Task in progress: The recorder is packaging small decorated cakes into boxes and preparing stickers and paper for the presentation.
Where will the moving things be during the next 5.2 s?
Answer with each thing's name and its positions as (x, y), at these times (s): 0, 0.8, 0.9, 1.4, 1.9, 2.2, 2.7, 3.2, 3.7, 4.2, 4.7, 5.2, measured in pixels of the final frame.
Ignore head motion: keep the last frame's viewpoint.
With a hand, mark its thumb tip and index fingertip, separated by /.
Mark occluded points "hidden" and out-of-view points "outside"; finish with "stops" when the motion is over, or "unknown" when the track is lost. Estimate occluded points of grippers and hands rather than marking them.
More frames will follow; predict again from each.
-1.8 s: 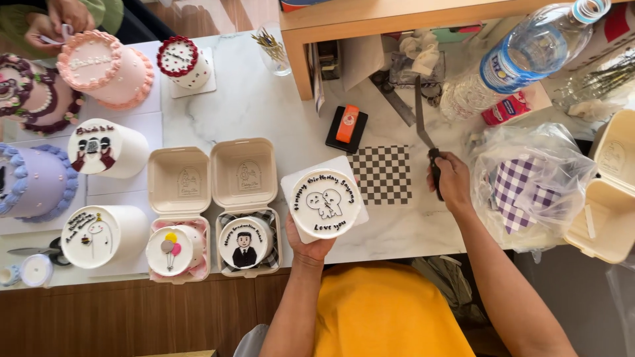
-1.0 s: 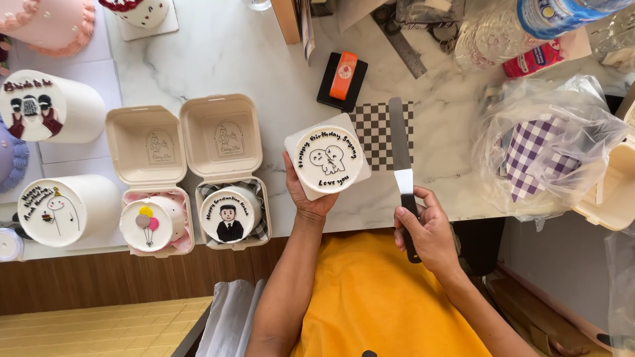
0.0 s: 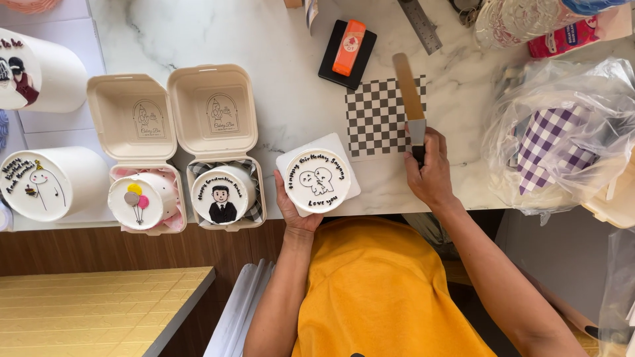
small white birthday cake with cartoon couple: (317, 179) (331, 175) (331, 176) (327, 178) (320, 181) (321, 185) (327, 182) stops
white square cake board: (317, 175) (330, 171) (330, 172) (328, 177) (321, 176) (321, 179) (325, 173) stops
black-handled offset spatula: (414, 117) (406, 149) (405, 149) (398, 150) (395, 146) (426, 127) (430, 128) (383, 171) (379, 185) (377, 186) (372, 186) (369, 188)
left hand: (273, 172)/(303, 154) (289, 172)/(314, 157) (289, 173)/(312, 159) (293, 203)/(311, 188) (321, 214)/(309, 199) (319, 215)/(309, 204) (319, 219)/(310, 207) (329, 215)/(292, 182) (328, 210)/(282, 177) stops
right hand: (410, 155)/(411, 131) (377, 177)/(388, 167) (375, 177)/(387, 166) (371, 177)/(382, 166) (372, 175)/(382, 165) (401, 153)/(412, 144) (412, 159)/(418, 149) (394, 204)/(394, 190) (388, 216)/(386, 200) (385, 216)/(386, 200) (380, 215)/(380, 196) (376, 215)/(375, 196)

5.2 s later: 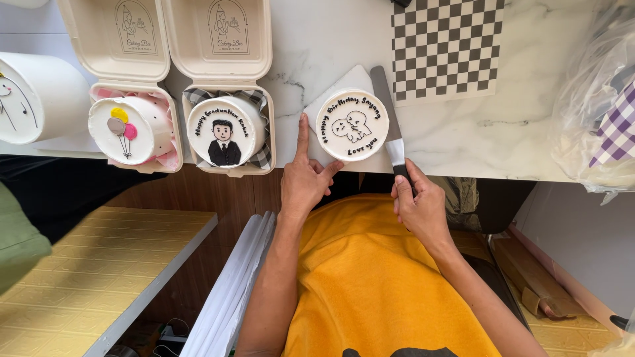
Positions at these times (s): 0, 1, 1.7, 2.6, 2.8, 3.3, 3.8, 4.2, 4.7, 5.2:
black-handled offset spatula: (395, 145) (390, 152) (383, 161) (386, 159) (383, 160) (381, 164) (374, 167) (372, 167) (378, 163) (384, 163)
right hand: (397, 178)/(400, 156) (392, 180)/(395, 159) (386, 184)/(389, 164) (393, 180)/(388, 159) (389, 182)/(384, 161) (385, 184)/(383, 164) (373, 187)/(374, 168) (373, 187)/(373, 167) (385, 181)/(381, 161) (389, 178)/(386, 160)

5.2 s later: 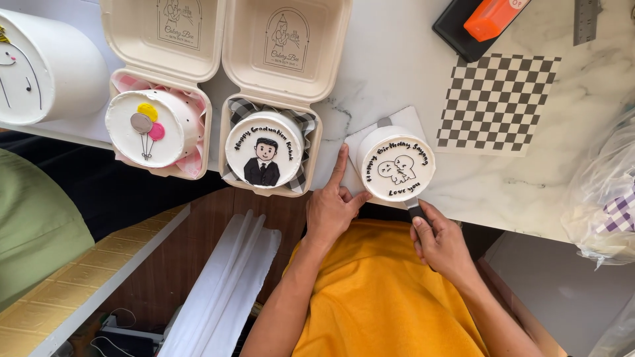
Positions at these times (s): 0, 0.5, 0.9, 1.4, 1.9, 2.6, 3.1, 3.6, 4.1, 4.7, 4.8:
small white birthday cake with cartoon couple: (395, 165) (396, 170) (393, 172) (392, 176) (389, 175) (391, 170) (397, 166) (423, 157) (505, 132) (516, 126) (517, 126)
black-handled offset spatula: (412, 203) (407, 208) (402, 206) (392, 209) (396, 207) (395, 204) (400, 202) (418, 196) (480, 175) (487, 172) (487, 174)
orange stamp on black ink pad: (484, 20) (484, 20) (484, 20) (484, 20) (484, 20) (484, 20) (484, 20) (484, 20) (484, 20) (480, 5) (481, 2)
left hand: (371, 198)/(340, 145) (370, 204)/(339, 150) (367, 206)/(338, 149) (369, 206)/(340, 151) (368, 211)/(338, 153) (369, 211)/(337, 153) (367, 209)/(335, 153) (365, 210)/(335, 153) (358, 205)/(337, 161) (490, 38)/outside (485, 28)/(460, 10)
right hand: (415, 221)/(412, 199) (408, 226)/(405, 206) (407, 227)/(402, 206) (390, 230)/(389, 210) (399, 230)/(396, 209) (401, 229)/(399, 206) (406, 227)/(407, 201) (422, 221)/(419, 197) (480, 201)/(476, 180) (487, 198)/(486, 175) (488, 198)/(486, 176)

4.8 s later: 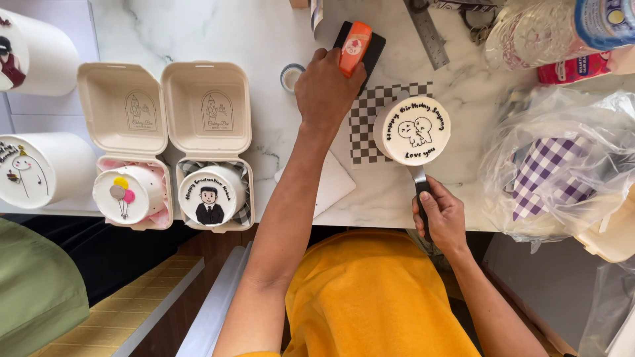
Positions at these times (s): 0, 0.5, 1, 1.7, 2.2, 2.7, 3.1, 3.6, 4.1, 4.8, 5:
small white birthday cake with cartoon couple: (413, 130) (411, 127) (406, 126) (398, 126) (397, 126) (397, 128) (403, 130) (402, 143) stops
black-handled offset spatula: (417, 173) (413, 169) (411, 170) (406, 169) (405, 168) (404, 168) (408, 171) (405, 179) stops
orange stamp on black ink pad: (356, 51) (359, 29) (366, 29) stops
left hand: (360, 68)/(338, 61) (359, 65)/(336, 40) (362, 145)/(355, 112) (366, 147)/(358, 115) (367, 147)/(359, 115) (367, 148)/(357, 117) (369, 150)/(360, 119) (364, 145)/(360, 113) (357, 131)/(369, 90) (355, 117)/(367, 92) (377, 91)/(382, 84)
right hand: (422, 193)/(419, 175) (416, 190)/(412, 172) (411, 188)/(411, 171) (407, 186)/(405, 169) (405, 185)/(404, 168) (405, 186)/(403, 169) (407, 188)/(404, 173) (405, 193)/(403, 179) stops

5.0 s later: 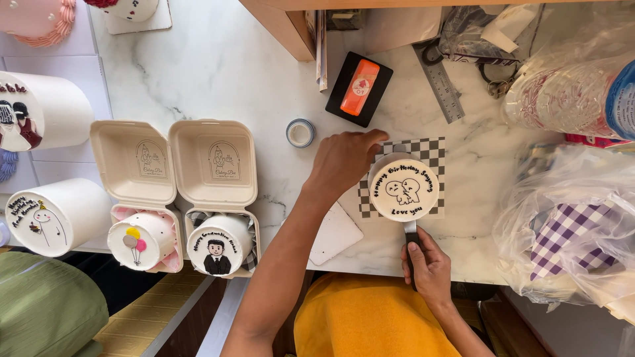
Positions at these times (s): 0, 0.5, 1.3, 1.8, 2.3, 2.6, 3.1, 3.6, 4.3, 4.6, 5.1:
left hand: (377, 147)/(382, 139) (388, 142)/(388, 136) (387, 147)/(405, 145) (385, 147)/(404, 146) (386, 147)/(405, 145) (385, 147)/(403, 145) (386, 147)/(402, 145) (388, 146)/(401, 145) (388, 142)/(394, 142) (384, 143)/(387, 141) (363, 163)/(367, 154)

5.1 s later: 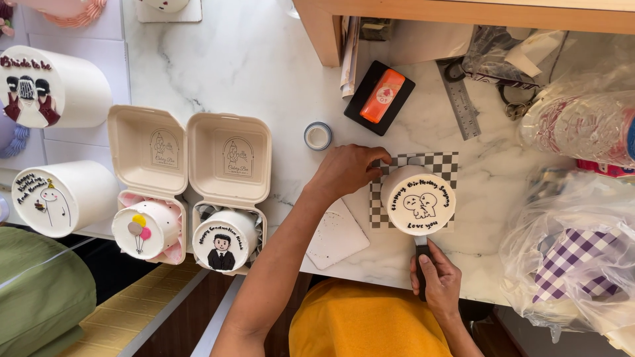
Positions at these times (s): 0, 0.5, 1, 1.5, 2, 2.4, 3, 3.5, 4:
small white birthday cake with cartoon couple: (419, 201) (417, 199) (419, 200) (421, 200) (424, 198) (434, 200) (437, 231) stops
white square cake board: (334, 235) (334, 235) (334, 235) (334, 235) (334, 235) (334, 235) (334, 235) (341, 240) (362, 266)
black-handled offset spatula: (421, 240) (417, 240) (420, 240) (426, 240) (437, 238) (461, 241) (470, 309) (453, 343) (453, 343)
black-and-white checkered paper: (413, 190) (413, 190) (413, 186) (414, 186) (415, 186) (423, 186) (430, 217) stops
left hand: (380, 172)/(385, 163) (379, 172)/(389, 163) (377, 170)/(393, 162) (380, 172)/(396, 163) (381, 171)/(395, 162) (384, 164)/(395, 153) (364, 255)/(344, 220) (358, 268)/(332, 220) (376, 298)/(349, 246)
right hand: (424, 257)/(426, 235) (424, 255)/(426, 233) (425, 255)/(428, 233) (425, 257)/(428, 235) (423, 256)/(427, 236) (420, 256)/(421, 236) (428, 261)/(426, 237) (450, 271)/(452, 247) (464, 299)/(461, 282)

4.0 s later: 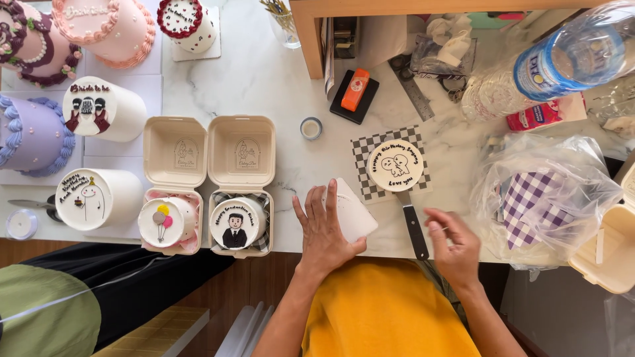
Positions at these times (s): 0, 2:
left hand: (363, 239)/(331, 181) (364, 249)/(358, 219)

